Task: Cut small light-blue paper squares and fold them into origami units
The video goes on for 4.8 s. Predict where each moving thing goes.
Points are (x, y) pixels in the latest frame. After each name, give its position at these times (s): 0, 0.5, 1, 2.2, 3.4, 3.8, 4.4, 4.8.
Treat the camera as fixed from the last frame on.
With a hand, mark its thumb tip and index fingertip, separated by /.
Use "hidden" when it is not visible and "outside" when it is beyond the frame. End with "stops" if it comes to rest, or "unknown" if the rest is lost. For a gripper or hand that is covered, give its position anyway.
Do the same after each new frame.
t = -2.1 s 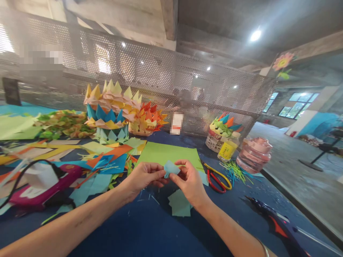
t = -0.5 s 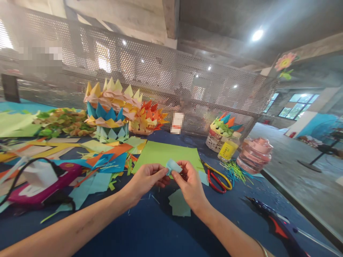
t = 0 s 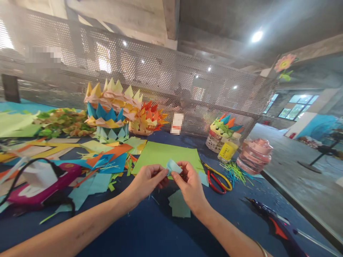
left hand: (172, 170)/(169, 180) (172, 171)/(168, 180) (169, 176)/(163, 185) (169, 170)/(164, 182) (167, 164)/(163, 175) (168, 166)/(165, 174) (169, 172)/(166, 177) (170, 174)/(166, 179)
right hand: (173, 171)/(176, 167) (173, 170)/(176, 167) (169, 173)/(174, 183) (172, 170)/(175, 180) (175, 173)/(169, 165) (171, 175)/(167, 175) (172, 172)/(172, 176) (173, 174)/(173, 179)

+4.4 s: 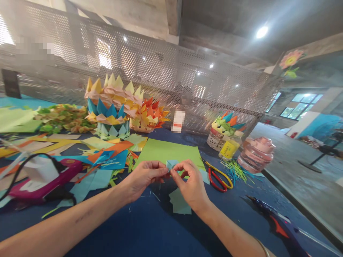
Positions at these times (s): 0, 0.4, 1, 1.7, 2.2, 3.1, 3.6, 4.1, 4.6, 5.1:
left hand: (171, 170)/(167, 174) (172, 171)/(168, 176) (172, 170)/(169, 175) (171, 169)/(166, 176) (166, 163)/(165, 170) (169, 168)/(165, 168) (170, 170)/(165, 170) (171, 173)/(168, 169) (172, 169)/(169, 176) (173, 171)/(169, 177)
right hand: (174, 170)/(173, 173) (174, 172)/(175, 176) (173, 171)/(179, 158) (172, 172)/(178, 159) (174, 175)/(171, 165) (170, 174)/(169, 173) (172, 173)/(174, 174) (172, 172)/(176, 174) (172, 170)/(177, 165) (172, 171)/(177, 163)

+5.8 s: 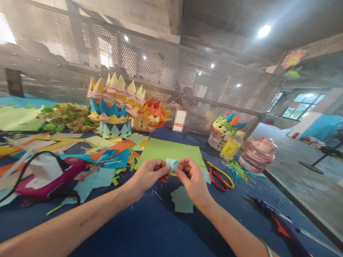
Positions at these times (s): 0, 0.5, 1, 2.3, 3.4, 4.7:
right hand: (175, 169)/(180, 165) (178, 168)/(178, 168) (174, 170)/(174, 167) (175, 170)/(173, 170) (173, 170)/(181, 160) (175, 171)/(171, 166)

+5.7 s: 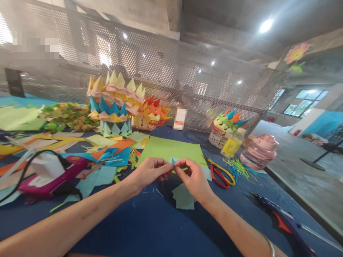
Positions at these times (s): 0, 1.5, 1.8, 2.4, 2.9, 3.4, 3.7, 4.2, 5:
right hand: (176, 167)/(175, 168) (176, 170)/(174, 171) (178, 168)/(178, 163) (174, 169)/(181, 159) (178, 165)/(180, 159) (176, 166)/(176, 163) (174, 168)/(174, 165) (175, 169)/(173, 168) (176, 169)/(173, 168)

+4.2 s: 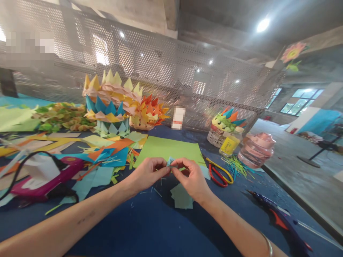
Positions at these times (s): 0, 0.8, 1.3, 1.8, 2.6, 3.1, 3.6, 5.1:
right hand: (173, 168)/(172, 167) (174, 168)/(171, 168) (176, 169)/(170, 170) (176, 170)/(169, 171) (170, 169)/(176, 159) (174, 165)/(177, 157) (176, 164)/(179, 163) (173, 168)/(172, 169)

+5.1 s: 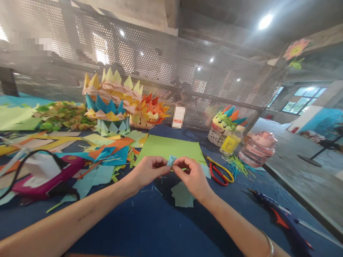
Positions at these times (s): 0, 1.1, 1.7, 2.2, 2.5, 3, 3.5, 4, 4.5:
left hand: (173, 168)/(170, 172) (171, 168)/(169, 174) (170, 162)/(168, 169) (174, 165)/(169, 173) (174, 168)/(168, 175) (172, 163)/(168, 171) (175, 167)/(171, 163) (172, 163)/(168, 167) (171, 164)/(167, 159)
right hand: (173, 167)/(173, 168) (175, 168)/(171, 167) (177, 168)/(168, 165) (173, 167)/(176, 156) (172, 170)/(176, 157) (178, 159)/(176, 164) (178, 160)/(176, 166) (175, 162)/(175, 168) (174, 164)/(177, 169)

